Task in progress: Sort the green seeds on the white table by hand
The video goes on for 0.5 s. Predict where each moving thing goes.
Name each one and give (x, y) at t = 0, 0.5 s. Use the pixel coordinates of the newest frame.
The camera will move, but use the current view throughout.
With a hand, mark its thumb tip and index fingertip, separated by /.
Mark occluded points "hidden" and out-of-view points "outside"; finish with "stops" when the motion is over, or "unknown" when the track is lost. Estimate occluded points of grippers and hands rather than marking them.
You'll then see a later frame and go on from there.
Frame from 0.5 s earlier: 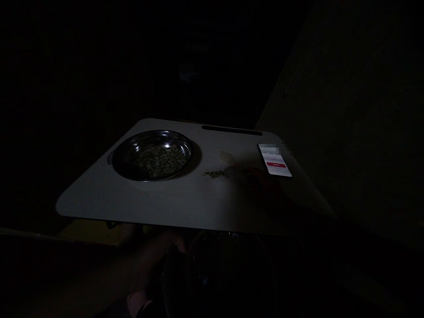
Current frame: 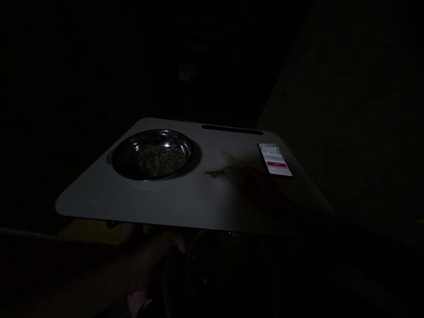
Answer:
left hand: (180, 227)/(194, 224) (185, 246)/(181, 243)

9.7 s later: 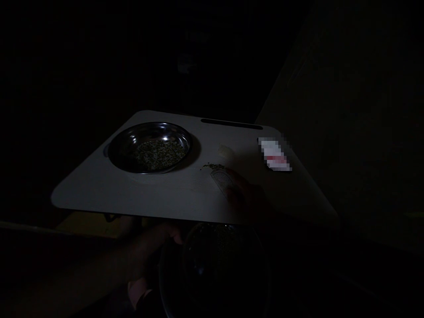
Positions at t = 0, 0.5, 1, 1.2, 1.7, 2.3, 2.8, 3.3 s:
clear plastic protractor: (221, 180) (215, 178) (223, 178) (226, 179) (232, 178) (237, 175) (241, 171) (237, 162)
right hand: (227, 191)/(223, 167) (219, 189)/(216, 166) (227, 191)/(227, 168) (230, 192)/(231, 168) (235, 192)/(237, 167) (245, 189)/(245, 167) (249, 184)/(245, 162) (245, 167)/(242, 149)

